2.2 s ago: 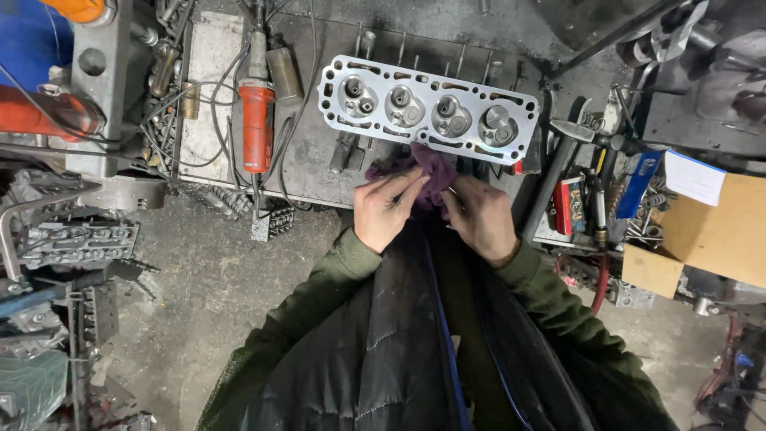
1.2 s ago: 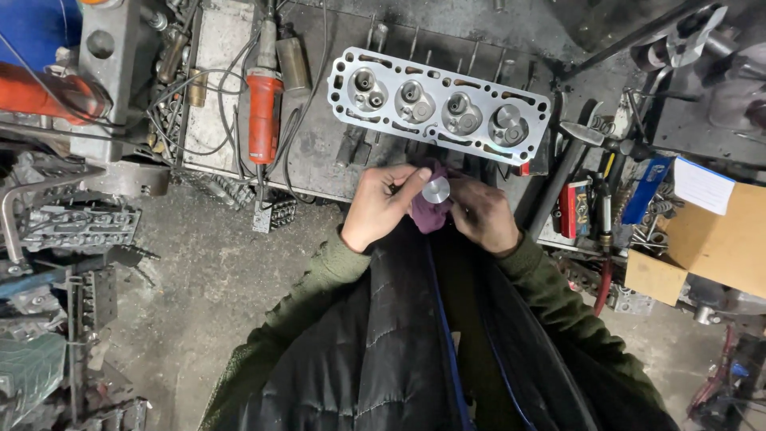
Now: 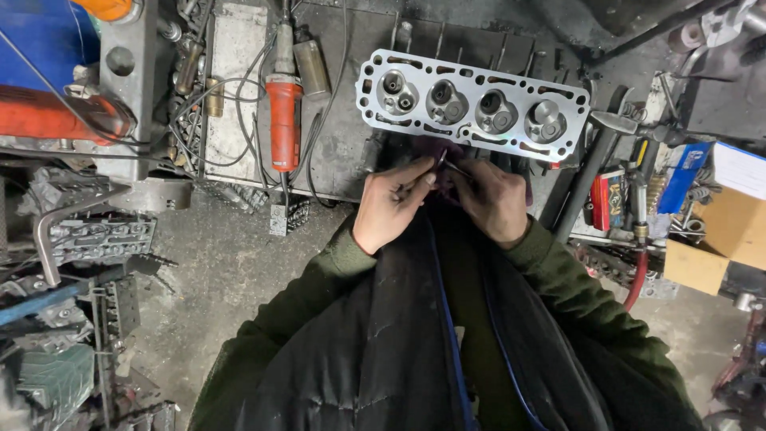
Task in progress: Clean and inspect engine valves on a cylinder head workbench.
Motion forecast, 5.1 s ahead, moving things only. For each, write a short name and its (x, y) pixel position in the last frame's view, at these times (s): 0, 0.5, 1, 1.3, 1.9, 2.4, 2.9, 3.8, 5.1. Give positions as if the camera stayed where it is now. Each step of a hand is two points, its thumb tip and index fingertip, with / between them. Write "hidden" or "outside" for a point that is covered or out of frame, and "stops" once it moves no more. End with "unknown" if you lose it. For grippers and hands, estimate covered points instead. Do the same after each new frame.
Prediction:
purple cleaning rag: (440, 174) (443, 179) (459, 191) (457, 190) (454, 190) (450, 186) (462, 181) (463, 178) (539, 212)
steel engine valve: (450, 165) (491, 184) (532, 110) (519, 106) (509, 105) (499, 103) stops
left hand: (430, 180)/(431, 162) (412, 167)/(413, 157) (414, 181)/(398, 176) (412, 182)/(405, 172) (418, 191)/(420, 168) (418, 197)/(422, 174) (419, 207)/(425, 188) (426, 207)/(434, 196) (561, 254)/(556, 240)
right hand: (454, 179)/(458, 168) (500, 167)/(482, 170) (516, 111)/(517, 110) (503, 111)/(508, 106) (505, 118)/(509, 90) (480, 140)/(484, 125) (494, 23)/outside (579, 58)/(570, 43) (633, 191)/(646, 195)

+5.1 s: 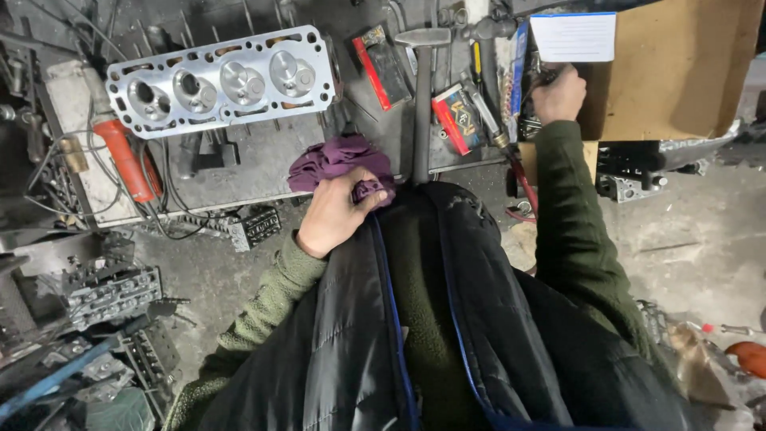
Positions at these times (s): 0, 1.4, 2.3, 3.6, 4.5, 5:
purple cleaning rag: (341, 165) (356, 167) (374, 160) (287, 200) (292, 181) (276, 204)
steel engine valve: hidden hidden (577, 132) (337, 159) (302, 210) (318, 184)
steel engine valve: hidden hidden (630, 86) (267, 226) (300, 228) (285, 222)
left hand: (385, 196)/(378, 184) (414, 198)/(418, 190) (441, 150)/(436, 141) (218, 199)/(251, 212) (277, 199)/(290, 198) (250, 196)/(282, 193)
right hand: (536, 74)/(553, 71) (540, 136)/(539, 130) (617, 103)/(598, 118) (331, 174)/(336, 172) (320, 207)/(322, 199) (319, 192)/(325, 180)

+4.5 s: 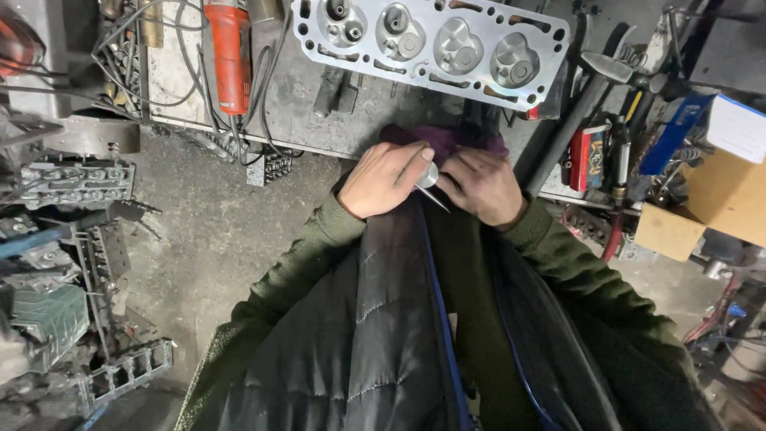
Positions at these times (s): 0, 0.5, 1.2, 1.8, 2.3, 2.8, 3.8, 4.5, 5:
purple cleaning rag: (449, 144) (427, 162) (438, 177) (458, 144) (438, 173) (425, 173) (410, 145) (420, 136) (422, 135)
steel engine valve: (429, 176) (451, 155) (462, 179) hidden hidden hidden (436, 146) (432, 175) (433, 144)
steel engine valve: (431, 198) (427, 185) (465, 165) (422, 147) (433, 131) (440, 124) (422, 119) (419, 144) (414, 143)
left hand: (428, 157)/(428, 159) (411, 142)/(431, 151) (445, 168)/(448, 154) (386, 145)/(401, 159) (396, 129)/(408, 152) (427, 111)/(409, 117) (385, 104)/(391, 109) (385, 120)/(390, 119) (400, 123)/(384, 141)
right hand: (438, 179)/(447, 172) (449, 164)/(460, 155) (443, 180)/(442, 167) (501, 132)/(506, 110) (470, 174)/(454, 163) (443, 188)/(430, 158) (435, 148)/(442, 143) (419, 149)/(437, 187) (426, 154)/(430, 141)

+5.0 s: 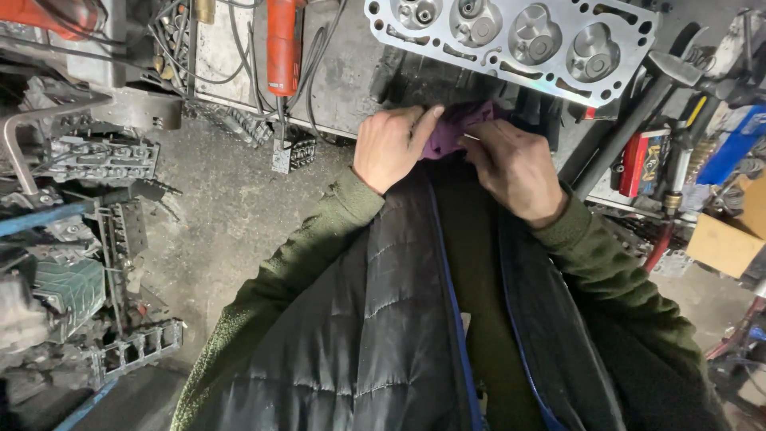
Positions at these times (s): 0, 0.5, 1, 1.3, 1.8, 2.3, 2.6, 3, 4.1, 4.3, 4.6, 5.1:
purple cleaning rag: (457, 126) (419, 121) (405, 125) (405, 113) (398, 111) (400, 103) (412, 91) (398, 108) (420, 119) (419, 116) (415, 115) (417, 127)
steel engine valve: (469, 136) (531, 131) (442, 169) (432, 163) (430, 150) (435, 140) (456, 124) (551, 25) (496, 11) (498, 12) (491, 2) (491, 2)
steel engine valve: (449, 134) (445, 132) (441, 131) (465, 141) (462, 130) (462, 122) (472, 110) (443, 111) (440, 122) (438, 121) (429, 121) (428, 120)
left hand: (436, 112)/(416, 130) (323, 72)/(330, 86) (379, 100)/(381, 153) (431, 145)/(440, 136) (435, 131)/(434, 124) (436, 122)/(434, 118) (437, 112)/(435, 105) (399, 162)/(428, 111) (426, 127)/(423, 101) (425, 128)/(423, 96) (421, 115)/(426, 87) (416, 106)/(421, 97)
right hand: (463, 146)/(468, 133) (548, 127)/(544, 155) (480, 166)/(463, 163) (459, 160)/(458, 148) (449, 176)/(449, 166) (453, 165)/(450, 150) (476, 147)/(483, 122) (531, 38)/(539, 31) (488, 66)/(507, 28) (479, 78)/(494, 31) (467, 72)/(483, 38) (452, 130)/(446, 112)

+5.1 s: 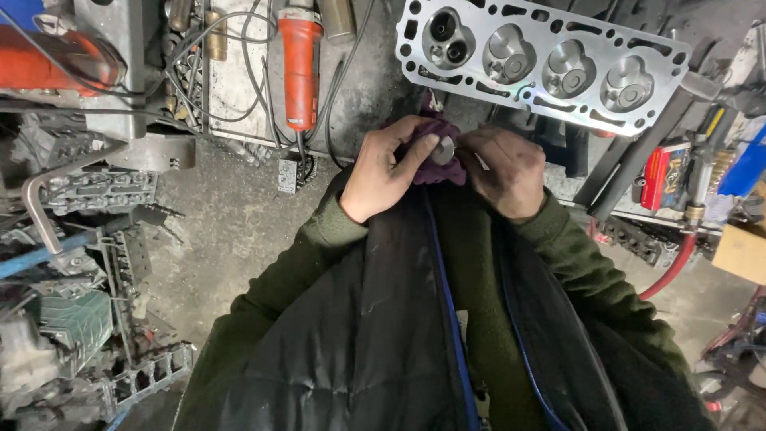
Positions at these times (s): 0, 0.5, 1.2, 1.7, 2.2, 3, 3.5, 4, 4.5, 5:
purple cleaning rag: (433, 158) (432, 155) (442, 156) (445, 158) (439, 156) (418, 149) (437, 152) (429, 143) (406, 134) (406, 134)
steel engine valve: (443, 150) (444, 149) (476, 152) hidden hidden (500, 71) (463, 48) (449, 44) (443, 37) (430, 44)
left hand: (433, 139)/(436, 129) (414, 130)/(435, 124) (432, 137)/(442, 126) (429, 130)/(436, 121) (425, 125)/(435, 115) (391, 95)/(372, 109) (430, 121)/(446, 59) (420, 88)/(439, 32) (429, 34)/(414, 5) (423, 45)/(407, 8)
right hand: (465, 157)/(461, 142) (470, 167)/(461, 138) (471, 168)/(468, 129) (468, 178)/(457, 130) (459, 158)/(444, 104) (487, 69)/(493, 44) (453, 58)/(452, 42) (449, 63)/(448, 20) (445, 40)/(480, 16) (650, 122)/(667, 107)

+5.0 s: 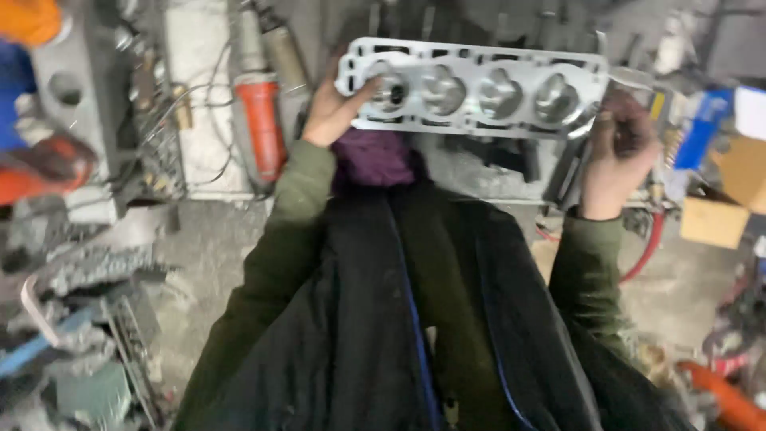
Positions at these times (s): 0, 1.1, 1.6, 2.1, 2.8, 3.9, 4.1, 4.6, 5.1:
purple cleaning rag: (375, 158) (375, 158) (396, 174) (401, 176) (399, 173) (403, 166) (401, 167) (398, 168) (392, 170)
left hand: (375, 82)/(354, 51) (705, 260)/(708, 199) (662, 256)/(717, 263) (686, 253)/(713, 250) (663, 248)/(689, 242) (689, 254)/(706, 248) (686, 253)/(706, 246) (669, 242)/(689, 234) (661, 248)/(676, 236)
right hand: (600, 114)/(613, 97) (669, 194)/(681, 177) (658, 168)/(662, 150) (632, 181)/(634, 158) (624, 195)/(628, 186) (709, 193)/(709, 182) (711, 217)/(712, 206) (708, 239)/(713, 234) unknown

